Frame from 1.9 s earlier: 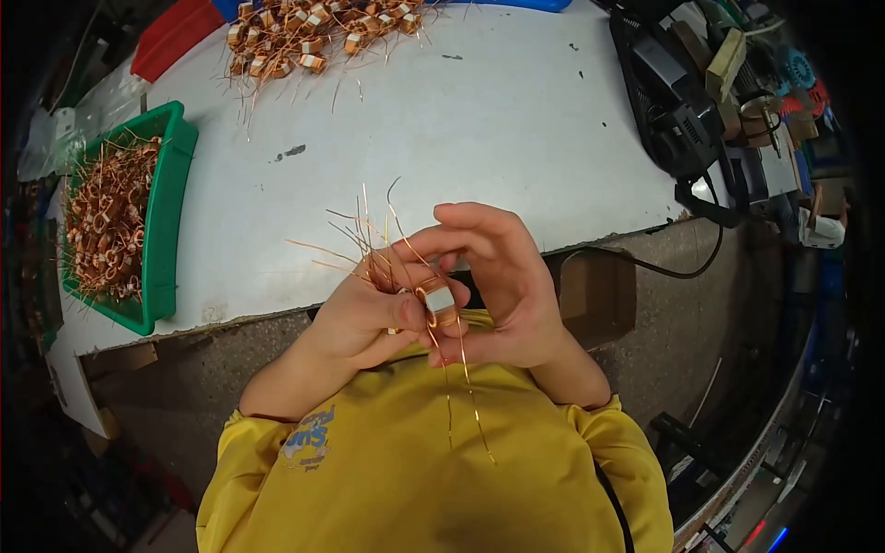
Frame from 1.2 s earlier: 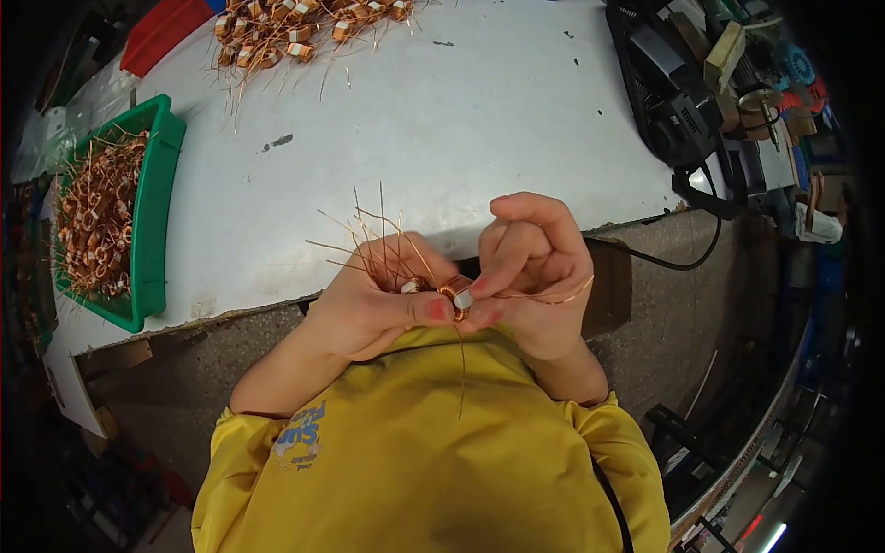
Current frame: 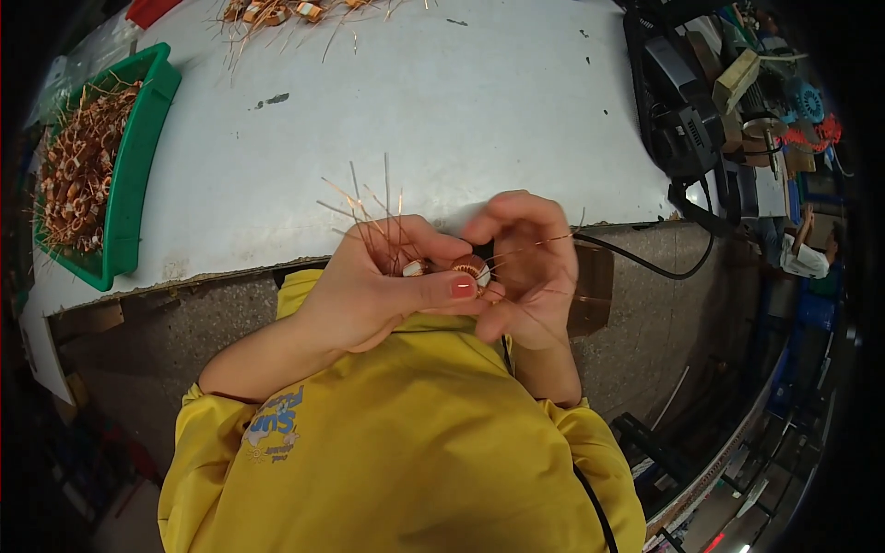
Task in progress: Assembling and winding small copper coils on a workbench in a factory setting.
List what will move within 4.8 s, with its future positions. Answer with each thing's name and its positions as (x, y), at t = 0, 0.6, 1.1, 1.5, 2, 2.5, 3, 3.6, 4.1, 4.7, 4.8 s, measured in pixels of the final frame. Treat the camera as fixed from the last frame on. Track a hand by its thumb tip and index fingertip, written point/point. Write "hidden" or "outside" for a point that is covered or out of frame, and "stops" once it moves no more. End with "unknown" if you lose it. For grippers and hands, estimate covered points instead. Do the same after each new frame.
bunch of copper coils: (411, 268) (422, 357) (357, 322) (406, 319) (334, 148) (285, 133) (271, 160) (273, 148) (273, 164) (366, 286) (371, 294)
copper coil with white band: (472, 272) (481, 368) (384, 330) hidden hidden hidden hidden hidden hidden hidden hidden
copper coil with white band: hidden hidden hidden hidden hidden hidden hidden hidden (381, 12) (420, 242) (426, 246)
left hand: (472, 297)/(469, 266) (472, 388)/(467, 364) (373, 362)/(385, 306) (451, 357)/(467, 344) (356, 154)/(348, 148) (291, 71)/(301, 99) (273, 80)/(270, 138) (270, 70)/(269, 116) (277, 89)/(287, 126) (407, 243)/(424, 212) (411, 247)/(423, 216)
right hand: (459, 319)/(508, 197) (503, 331)/(469, 332) (698, 320)/(688, 327) (604, 252)/(576, 265) (484, 174)/(461, 196) (420, 104)/(406, 134) outside outside (389, 29)/(395, 16) (465, 267)/(486, 201) (446, 292)/(483, 230)

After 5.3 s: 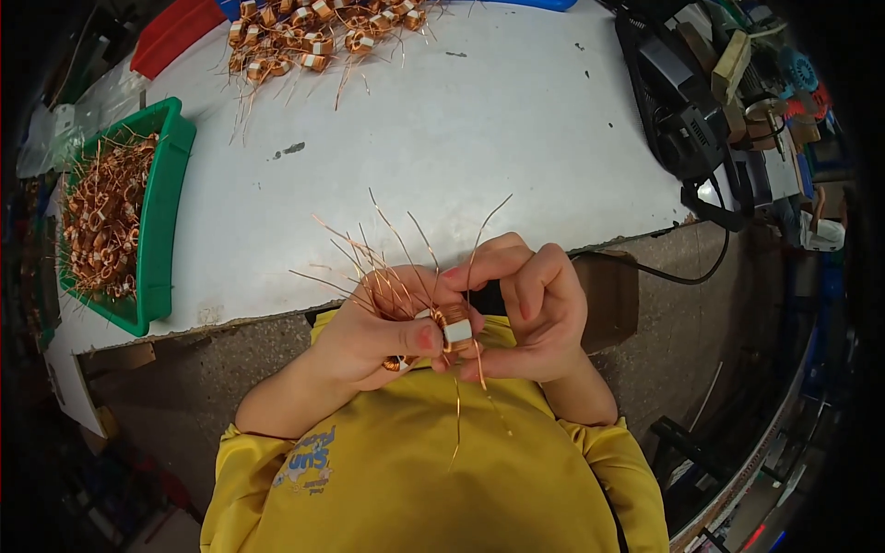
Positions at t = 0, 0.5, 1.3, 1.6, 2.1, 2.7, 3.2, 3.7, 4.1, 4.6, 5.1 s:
bunch of copper coils: (400, 359) (416, 363) (429, 367) (450, 336) (464, 382) (387, 355) (280, 208) (412, 261) (432, 265) (436, 244) (441, 287)
copper coil with white band: (455, 329) (483, 325) (487, 333) (495, 336) (502, 386) (420, 307) (294, 128) (452, 190) (483, 219) (461, 253) hidden
left hand: (435, 340)/(457, 296) (470, 336)/(486, 304) (476, 346)/(482, 316) (491, 354)/(492, 318) (490, 406)/(494, 375) (400, 309)/(401, 283) (275, 140)/(300, 126) (424, 187)/(441, 186) (463, 217)/(466, 211) (424, 160)/(460, 172) (465, 208)/(490, 223)
right hand: (456, 371)/(532, 310) (491, 360)/(564, 300) (507, 394)/(560, 295) (476, 363)/(484, 281) (522, 354)/(511, 366) (676, 296)/(654, 307) (641, 275)/(618, 293) (481, 291)/(470, 274) (489, 241)/(502, 209) (485, 269)/(495, 238) (470, 290)/(468, 271)

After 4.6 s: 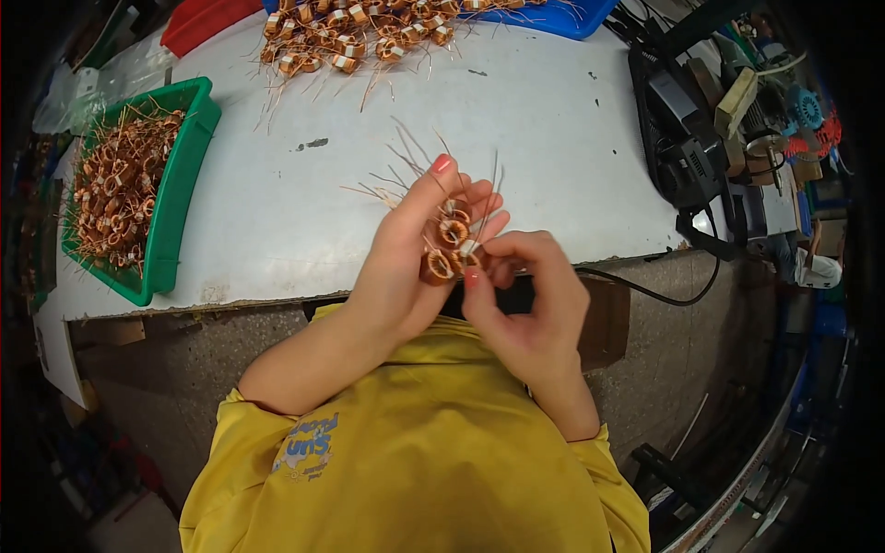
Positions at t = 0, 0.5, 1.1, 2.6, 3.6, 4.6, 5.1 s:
bunch of copper coils: (447, 246) (447, 286) (340, 210) (335, 261) hidden hidden hidden
copper coil with white band: hidden hidden hidden hidden (443, 179) (470, 284) (472, 316)
left hand: (445, 167)/(475, 182) (477, 215)/(497, 232) (375, 219)/(367, 206) (353, 211)/(349, 226) (119, 81)/(118, 74) (455, 291)/(468, 253) (453, 325)/(468, 302)
right hand: (489, 274)/(502, 245) (473, 292)/(475, 273) (490, 292)/(487, 275) (396, 57)/(413, 40) (452, 186)/(459, 177) (487, 311)/(500, 240) (468, 371)/(515, 232)

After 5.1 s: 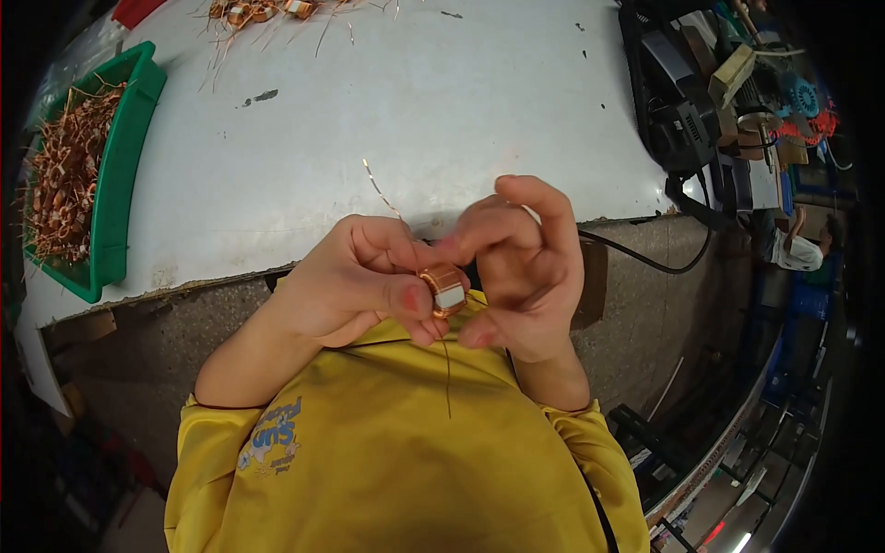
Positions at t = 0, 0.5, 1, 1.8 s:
copper coil with white band: (445, 288) (465, 285) (474, 301) (483, 374)
left hand: (423, 299)/(441, 270) (451, 307)/(470, 265) (460, 315)/(475, 273) (471, 396)/(480, 362)
right hand: (444, 353)/(498, 187) (456, 342)/(507, 195) (492, 389)/(524, 211) (495, 356)/(455, 342)

